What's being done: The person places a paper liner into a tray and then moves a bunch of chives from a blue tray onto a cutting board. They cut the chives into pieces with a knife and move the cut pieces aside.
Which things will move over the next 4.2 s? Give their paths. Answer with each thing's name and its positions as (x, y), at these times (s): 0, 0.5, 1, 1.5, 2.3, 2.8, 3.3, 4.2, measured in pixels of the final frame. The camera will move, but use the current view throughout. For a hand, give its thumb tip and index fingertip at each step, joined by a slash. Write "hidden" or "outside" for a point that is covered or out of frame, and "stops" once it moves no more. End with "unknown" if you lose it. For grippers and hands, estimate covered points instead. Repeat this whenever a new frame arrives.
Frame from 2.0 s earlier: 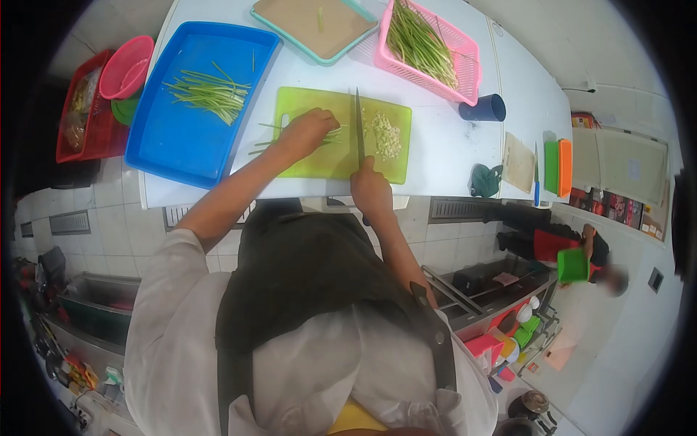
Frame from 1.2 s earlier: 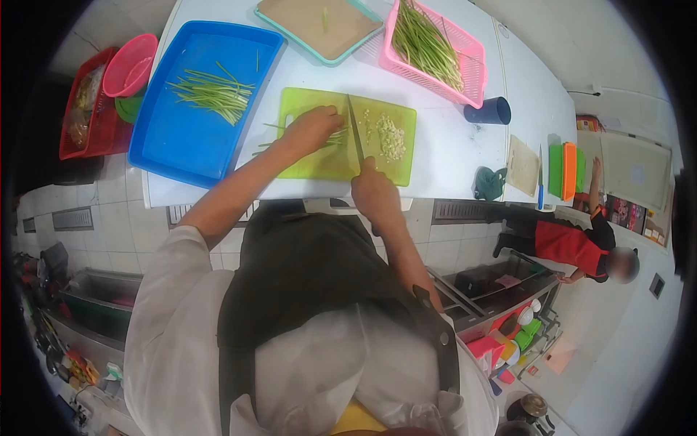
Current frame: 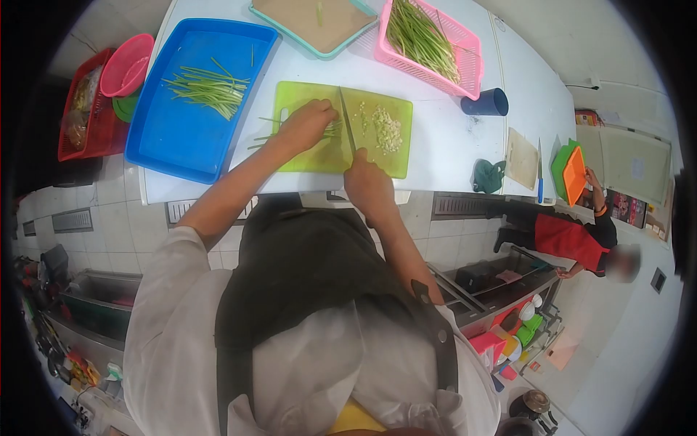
blue-handled kitchen knife: (351, 135) (359, 133) (359, 131) (366, 125) (364, 132) stops
left hand: (325, 123)/(334, 118) (330, 121)/(334, 117) (313, 127)/(316, 120) (312, 126)/(312, 119) (313, 147)/(315, 143) (318, 156)/(316, 156) (309, 161)/(305, 159) (308, 157)/(307, 156)
right hand: (353, 166)/(359, 162) (359, 166)/(367, 162) (360, 163)/(368, 159) (363, 157)/(373, 143) (343, 118)/(332, 115) (347, 127)/(338, 122) (341, 146)/(337, 144) (351, 112)/(350, 112)

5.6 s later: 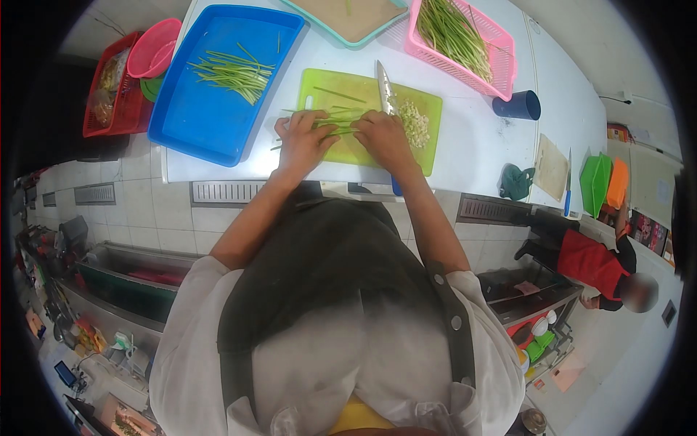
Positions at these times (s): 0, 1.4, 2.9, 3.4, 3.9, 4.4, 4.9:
left hand: (336, 139)/(334, 129) (356, 122)/(359, 119) (350, 121)/(361, 119) stops
right hand: (359, 135)/(356, 128) (396, 164)/(404, 152) (388, 162)/(396, 157) (391, 164)/(396, 159) (389, 166)/(394, 160) stops

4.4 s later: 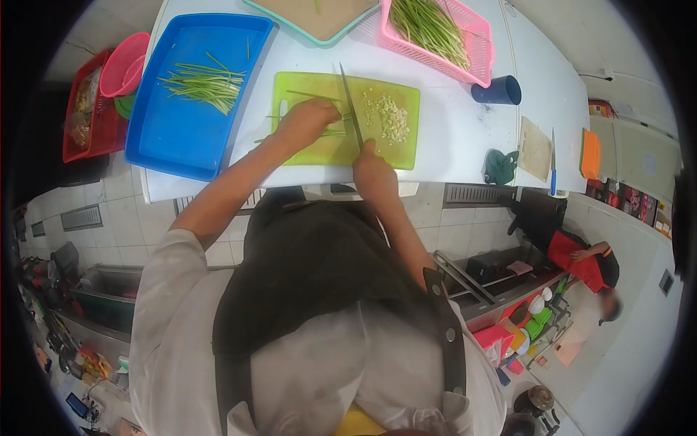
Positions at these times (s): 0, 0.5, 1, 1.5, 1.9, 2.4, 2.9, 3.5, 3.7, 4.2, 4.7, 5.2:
blue-handled kitchen knife: (355, 120) (356, 128) (351, 121) (362, 121) (364, 119) (369, 119) (383, 123) (369, 124) (336, 129) (318, 145) (368, 135) (373, 119)
left hand: (324, 122)/(335, 118) (324, 122)/(336, 119) (324, 123)/(336, 119) (322, 141)/(329, 117) (327, 140)/(329, 119) (326, 114)/(329, 102) (331, 102)/(331, 99) (288, 111)/(288, 107) (291, 119)/(291, 109) (301, 140)/(303, 124) (306, 130)/(308, 125) (307, 126)/(308, 123)
right hand: (365, 161)/(371, 155) (365, 162)/(370, 156) (356, 158)/(363, 153) (362, 156)/(372, 153) (365, 157)/(374, 153) (371, 159)/(380, 155) (382, 164)/(391, 158) (374, 164)/(382, 157) (347, 168)/(356, 161) (321, 188)/(330, 184) (358, 175)/(370, 165) (367, 159)/(379, 142)

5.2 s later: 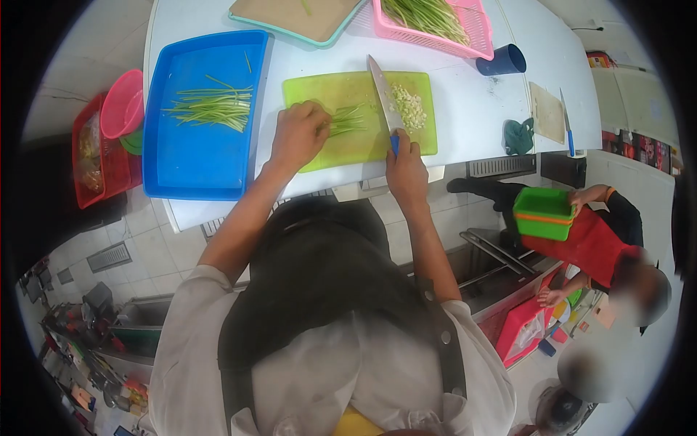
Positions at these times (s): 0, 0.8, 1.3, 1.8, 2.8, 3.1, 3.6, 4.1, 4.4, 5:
blue-handled kitchen knife: (390, 110) (404, 130) (400, 116) (382, 137) (379, 123) (377, 131) (374, 122) (392, 119) (384, 118) (376, 127)
left hand: (326, 129)/(327, 126) (339, 140)/(340, 135) (349, 142)/(348, 138) (348, 138)/(350, 135) (350, 137)/(350, 133) (350, 137)/(350, 134) (350, 138)/(351, 134) (330, 138)/(330, 127) (336, 143)/(336, 133) (346, 140)/(348, 132)
right hand: (391, 151)/(400, 132) (405, 168)/(413, 153) (399, 151)/(409, 135) (390, 171)/(397, 165) (386, 161)/(394, 156) (383, 171)/(391, 164) (381, 159)/(390, 150) (396, 152)/(405, 138) (391, 150)/(398, 136) (385, 159)/(392, 144)

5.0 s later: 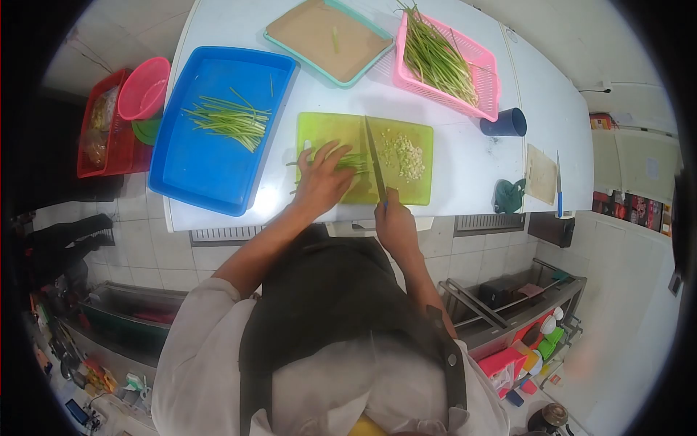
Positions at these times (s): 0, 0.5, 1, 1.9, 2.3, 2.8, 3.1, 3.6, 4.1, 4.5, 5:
left hand: (348, 180)/(352, 173) (341, 166)/(347, 161) (352, 170)/(359, 163) (344, 182)/(350, 178) (350, 184)/(355, 181) (345, 185)/(352, 178) (344, 187)/(351, 178) stops
right hand: (381, 204)/(389, 191) (381, 206)/(390, 193) (385, 207)/(393, 193) (381, 205)/(388, 192) (382, 210)/(388, 198) (382, 213)/(389, 208) (382, 207)/(391, 200) (376, 205)/(384, 200) (376, 206)/(383, 201) (370, 203)/(379, 196) (368, 204)/(376, 198)

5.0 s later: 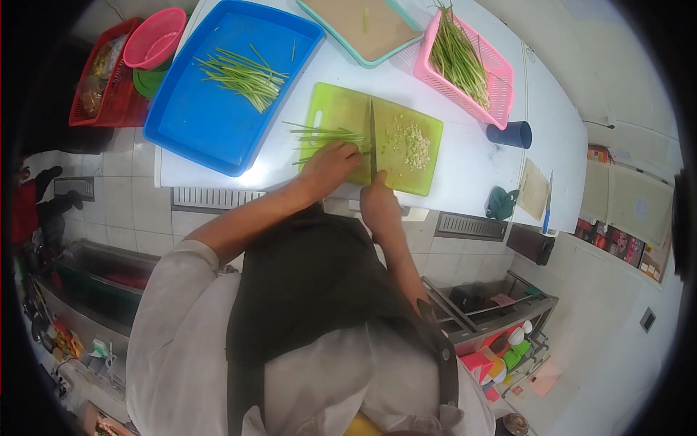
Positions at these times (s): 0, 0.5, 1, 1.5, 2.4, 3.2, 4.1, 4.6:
blue-handled kitchen knife: (374, 153) (375, 154) (384, 144) (397, 136) stops
left hand: (348, 167)/(359, 157) (348, 164)/(354, 159) (348, 164)/(354, 157) (345, 154)/(353, 143) (324, 128)/(332, 117) (329, 131)/(336, 119) (330, 124)/(340, 112) (330, 148)/(335, 119)
right hand: (372, 184)/(380, 180) (371, 189)/(381, 182) (381, 174)/(390, 168) (383, 166)/(383, 159) (362, 165)/(362, 165) (359, 134)/(353, 132) (367, 119)/(357, 118) (393, 144)/(398, 132)

